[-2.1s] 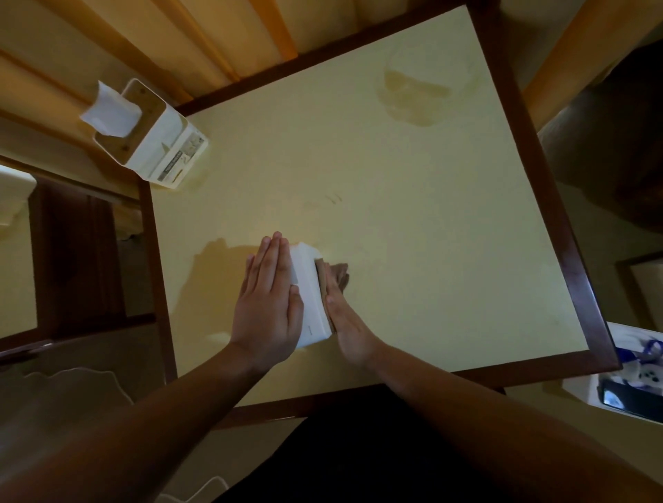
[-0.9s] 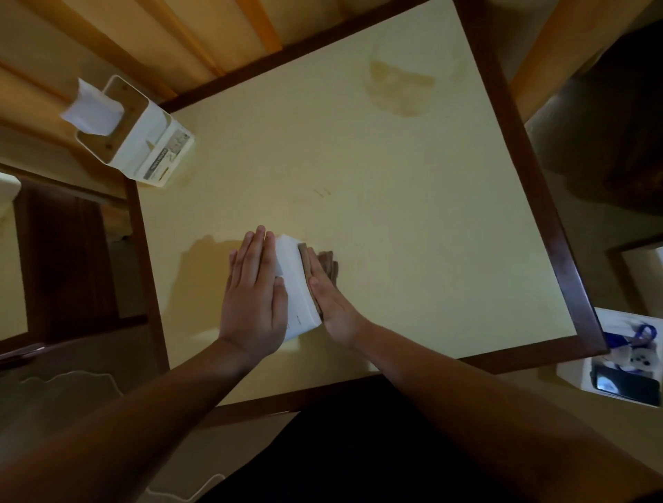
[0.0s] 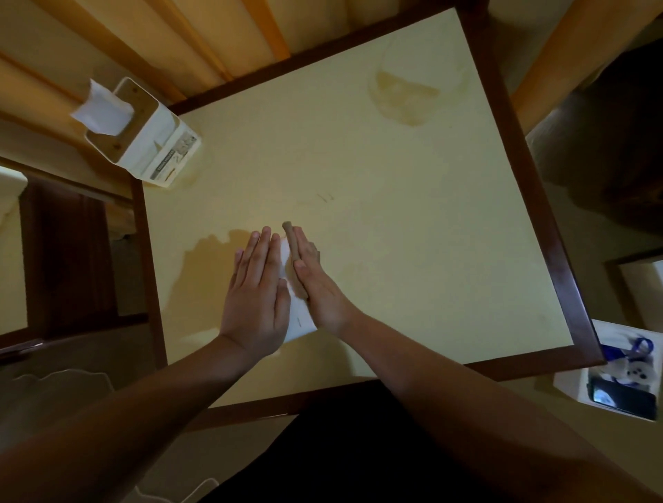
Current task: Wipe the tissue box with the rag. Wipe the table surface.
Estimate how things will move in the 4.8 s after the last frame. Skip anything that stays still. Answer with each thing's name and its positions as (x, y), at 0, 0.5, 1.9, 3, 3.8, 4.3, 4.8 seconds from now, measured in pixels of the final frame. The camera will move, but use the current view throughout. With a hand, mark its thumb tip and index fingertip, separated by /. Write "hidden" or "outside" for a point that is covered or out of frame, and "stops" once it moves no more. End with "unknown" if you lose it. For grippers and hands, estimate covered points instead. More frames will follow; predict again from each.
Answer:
white tissue box with wooden lid: (284, 288) (289, 287) (289, 287) (318, 271) (305, 286) (272, 279) (272, 279)
brown folded rag: (297, 254) (329, 303) (439, 294) (432, 294) (432, 294) (441, 286) (519, 255)
left hand: (280, 276)/(273, 236) (279, 277)/(272, 236) (274, 283)/(270, 239) (309, 281)/(271, 230) (320, 291)/(284, 237) (385, 283)/(372, 235) (418, 236)/(386, 201)
right hand: (295, 262)/(290, 233) (313, 308)/(315, 280) (432, 335)/(421, 321) (315, 294)/(335, 226) (353, 310)/(354, 265) (443, 319)/(425, 281) (499, 289)/(495, 246)

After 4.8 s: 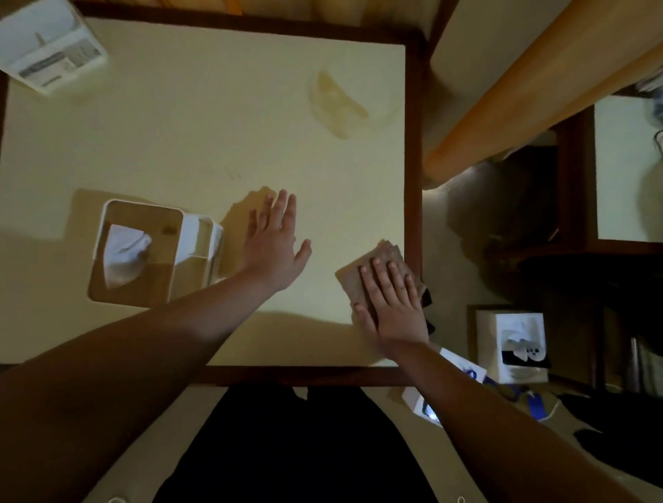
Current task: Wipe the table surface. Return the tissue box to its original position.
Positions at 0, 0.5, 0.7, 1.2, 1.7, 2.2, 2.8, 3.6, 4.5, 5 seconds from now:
white tissue box with wooden lid: (150, 254) (150, 254) (150, 254) (150, 254) (150, 254) (150, 254) (150, 254) (150, 254) (163, 255) (176, 278)
brown folded rag: (380, 280) (358, 175) (347, 132) (313, 50) (387, 57) (361, 143) (376, 63) (350, 243) (349, 262) (349, 262)
left hand: (306, 239)/(288, 197) (300, 158)/(270, 132) (299, 157)/(269, 130) (300, 155)/(267, 128) (300, 153)/(268, 125) (300, 153)/(268, 124) (300, 156)/(269, 125) (301, 156)/(269, 129) (106, 279)/(91, 251) (132, 292)/(128, 255)
right hand: (361, 305)/(370, 268) (341, 201)/(349, 165) (328, 156)/(338, 122) (293, 70)/(301, 36) (363, 65)/(380, 36) (340, 164)/(354, 129) (355, 72)/(369, 42) (326, 257)/(344, 224) (167, 243)/(175, 209) (175, 291)/(196, 262)

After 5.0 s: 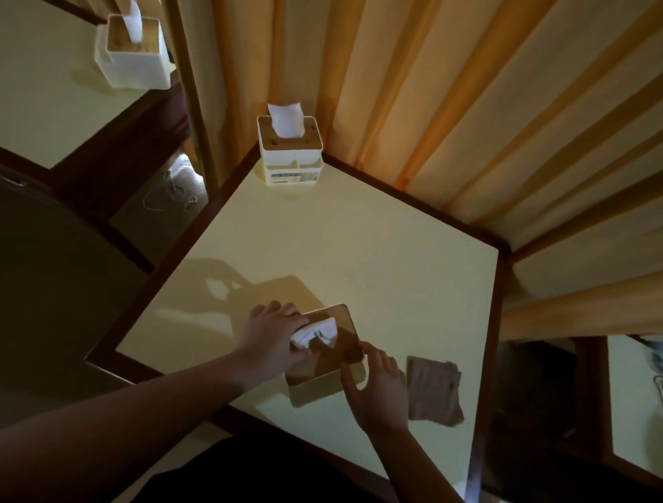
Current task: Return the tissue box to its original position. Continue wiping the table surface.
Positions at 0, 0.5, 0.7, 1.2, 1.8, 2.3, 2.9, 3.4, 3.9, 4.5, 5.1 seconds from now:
white tissue box with wooden lid: (321, 351) (316, 365) (315, 366) (318, 366) (316, 363) (353, 330) (458, 267) (487, 253) (491, 260) stops
brown folded rag: (434, 390) (434, 390) (434, 390) (434, 390) (434, 390) (434, 390) (434, 390) (434, 390) (434, 390) (431, 383) (340, 333)
left hand: (312, 352)/(309, 321) (301, 364)/(297, 341) (306, 357)/(304, 343) (307, 344)/(304, 331) (299, 394)/(277, 337) (332, 348)/(327, 297) (460, 266)/(457, 229) (497, 247)/(500, 224) (451, 260)/(448, 229) (294, 314)/(289, 287) (270, 299)/(266, 272)
right hand: (343, 365)/(355, 347) (321, 368)/(345, 335) (325, 370)/(336, 352) (333, 344)/(336, 336) (332, 394)/(362, 338) (364, 367)/(398, 327) (478, 283)/(510, 276) (503, 261)/(520, 263) (495, 303)/(518, 301) (420, 385)/(430, 361) (320, 334)/(341, 309)

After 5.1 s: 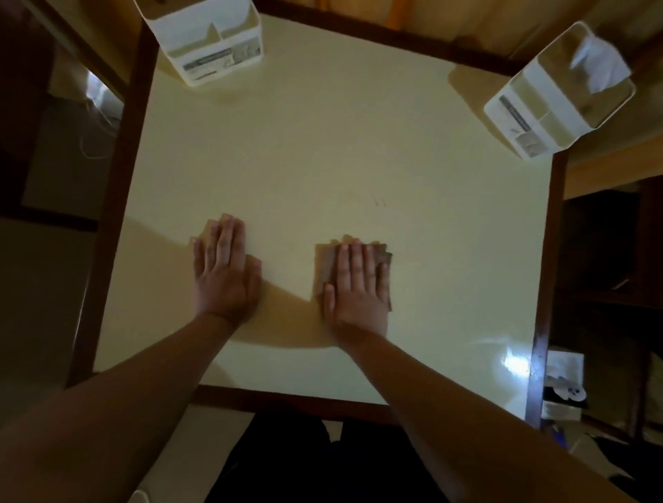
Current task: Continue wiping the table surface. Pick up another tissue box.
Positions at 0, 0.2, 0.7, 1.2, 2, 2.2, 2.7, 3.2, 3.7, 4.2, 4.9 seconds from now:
white tissue box with wooden lid: (205, 36) (205, 36) (205, 36) (205, 36) (205, 36) (205, 36) (205, 36) (205, 36) (205, 36) (199, 10) (221, 43)
brown folded rag: (355, 273) (308, 275) (356, 195) (427, 218) (453, 293) (444, 312) (284, 333) (278, 341) stops
left hand: (253, 260)/(235, 224) (250, 259)/(235, 225) (253, 261)/(235, 224) (254, 259)/(235, 224) (251, 257)/(235, 224) (251, 258)/(236, 225) (224, 258)/(229, 232) (55, 295)/(65, 258) (86, 127)/(61, 90) (152, 20)/(138, 35) (146, 38)/(144, 24)
right hand: (330, 285)/(349, 245) (291, 295)/(296, 254) (337, 209)/(350, 175) (403, 216)/(439, 200) (430, 307)/(456, 279) (420, 323)/(457, 307) (242, 358)/(265, 320) (234, 310)/(263, 269) (231, 59)/outside outside (237, 42)/(263, 20)

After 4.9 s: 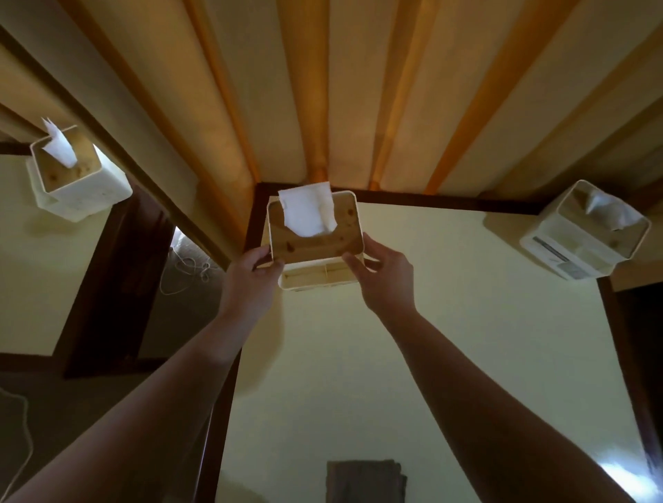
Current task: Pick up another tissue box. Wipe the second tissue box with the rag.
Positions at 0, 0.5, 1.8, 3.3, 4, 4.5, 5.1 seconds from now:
white tissue box with wooden lid: (316, 238) (350, 356) (351, 385) (352, 388) (353, 379) stops
brown folded rag: (366, 483) (366, 483) (368, 488) (379, 403) (383, 357) (383, 385) (379, 356)
left hand: (281, 258)/(275, 245) (306, 383)/(305, 358) outside (365, 390)/(364, 380) (359, 378)/(362, 337) (355, 375)/(362, 338) (364, 378)/(362, 336)
right hand: (344, 253)/(357, 232) (386, 402)/(401, 371) outside/(395, 472) (388, 420)/(387, 415) (388, 371)/(386, 357) (389, 420)/(389, 418) (388, 360)/(383, 359)

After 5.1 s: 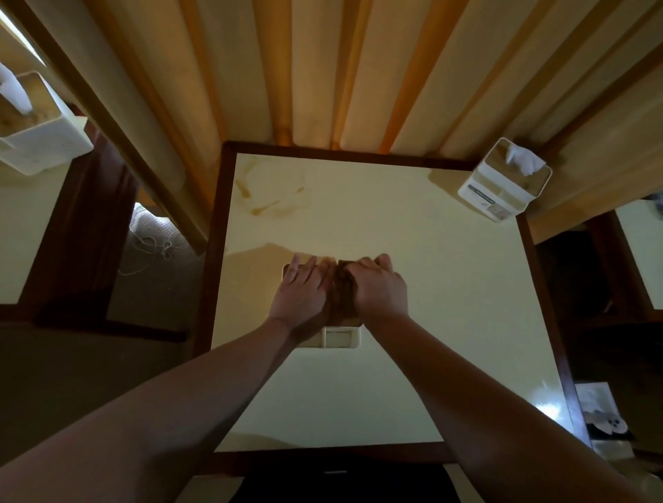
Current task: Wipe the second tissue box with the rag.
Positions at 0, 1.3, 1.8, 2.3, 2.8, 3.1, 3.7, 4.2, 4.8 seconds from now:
white tissue box with wooden lid: (323, 303) (322, 304) (322, 305) (322, 303) (322, 304) (323, 304) (320, 326) (311, 335) (308, 331)
brown folded rag: (345, 290) (346, 291) (352, 339) (347, 289) (351, 340) (352, 313) (350, 324) (342, 353) (352, 356)
left hand: (333, 291)/(330, 261) (326, 290)/(324, 265) (321, 292)/(326, 263) (327, 291)/(326, 267) (322, 290)/(326, 263) (327, 291)/(326, 265) (334, 320)/(336, 284) (326, 331)/(319, 318) (318, 334)/(303, 312)
right hand: (353, 274)/(349, 276) (360, 274)/(354, 276) (357, 345)/(357, 337) (361, 275)/(355, 277) (357, 338)/(354, 333) (360, 299)/(353, 302) (357, 306)/(362, 297) (356, 343)/(357, 326) (348, 338)/(350, 334)

